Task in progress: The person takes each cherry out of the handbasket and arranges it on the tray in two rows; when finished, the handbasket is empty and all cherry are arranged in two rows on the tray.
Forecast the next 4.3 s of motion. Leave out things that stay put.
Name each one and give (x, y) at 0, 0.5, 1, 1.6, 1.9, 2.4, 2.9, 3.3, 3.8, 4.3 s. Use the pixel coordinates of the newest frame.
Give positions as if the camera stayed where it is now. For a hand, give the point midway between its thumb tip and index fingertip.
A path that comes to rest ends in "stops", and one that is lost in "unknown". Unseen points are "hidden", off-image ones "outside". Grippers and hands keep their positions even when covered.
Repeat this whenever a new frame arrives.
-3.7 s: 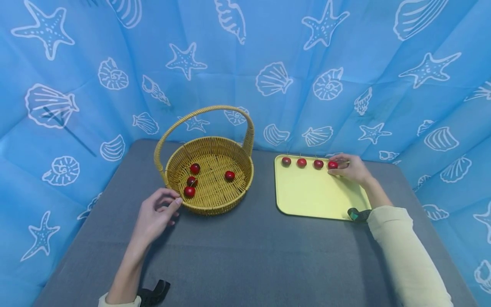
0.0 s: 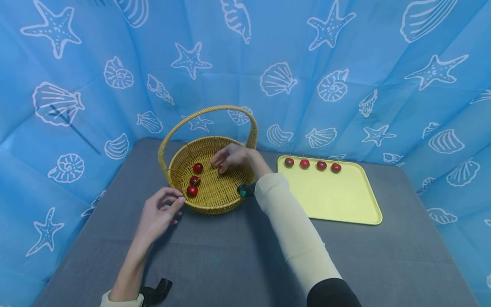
red cherry: (222, 172) (219, 170) (216, 167) (227, 160) (249, 160) (290, 160) (290, 173) (291, 179) stops
right hand: (220, 167) (222, 172) (219, 166) (231, 159) (253, 160) (293, 162) (295, 175) (294, 181) (296, 182) (283, 172)

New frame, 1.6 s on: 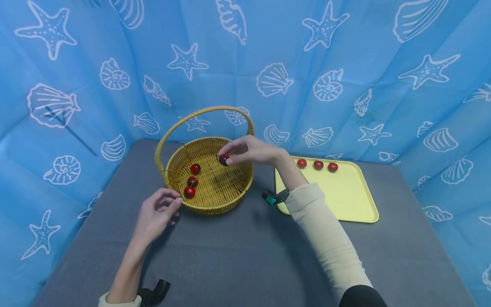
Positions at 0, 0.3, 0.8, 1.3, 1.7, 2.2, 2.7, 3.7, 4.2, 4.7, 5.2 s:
red cherry: (223, 159) (246, 160) (287, 160) (287, 173) (288, 178) stops
right hand: (228, 159) (250, 159) (290, 162) (292, 175) (291, 181) (293, 181) (280, 171) (222, 158) (204, 155) (199, 157) (199, 167)

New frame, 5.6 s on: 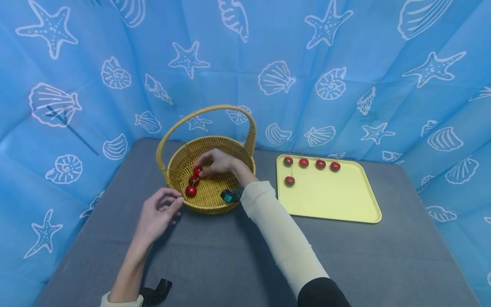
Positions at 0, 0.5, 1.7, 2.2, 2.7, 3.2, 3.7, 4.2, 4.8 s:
red cherry: (198, 171) (199, 170) (245, 160) (293, 162) (306, 177) stops
right hand: (202, 171) (202, 170) (247, 164) (295, 165) (308, 179) (310, 183) (313, 179) (296, 174) (264, 175)

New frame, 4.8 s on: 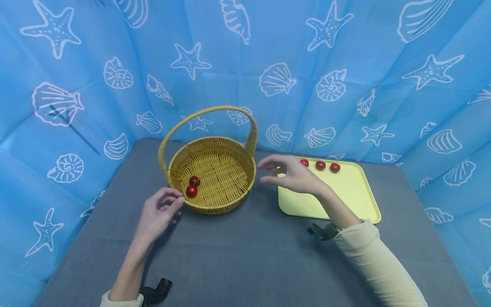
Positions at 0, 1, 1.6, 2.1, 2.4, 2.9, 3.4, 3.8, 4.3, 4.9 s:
red cherry: (194, 181) (194, 181) (194, 181) (194, 181) (194, 181) (199, 176) (211, 163) (229, 159) (266, 165) (316, 174)
right hand: (265, 175) (211, 170) (197, 167) (197, 175) (198, 182) (201, 179) (214, 166) (232, 164) (269, 169) (320, 178)

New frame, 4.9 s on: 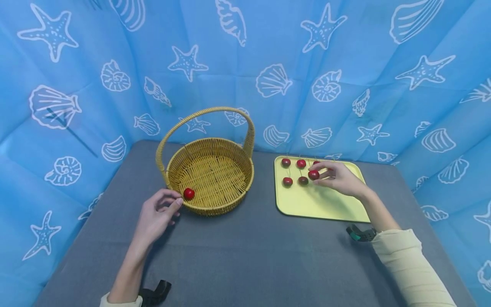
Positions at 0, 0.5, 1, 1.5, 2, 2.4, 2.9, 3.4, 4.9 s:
red cherry: (313, 174) (317, 180) stops
right hand: (317, 178) (320, 183) (322, 184) (313, 177) (276, 172) (248, 171) (214, 173) (199, 173) (192, 196)

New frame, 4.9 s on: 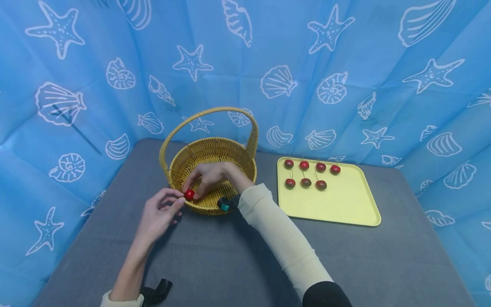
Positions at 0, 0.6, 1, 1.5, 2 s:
red cherry: (189, 194) (193, 185) (222, 172) (272, 169) (320, 173)
right hand: (194, 196) (196, 189) (223, 175) (275, 172) (323, 176)

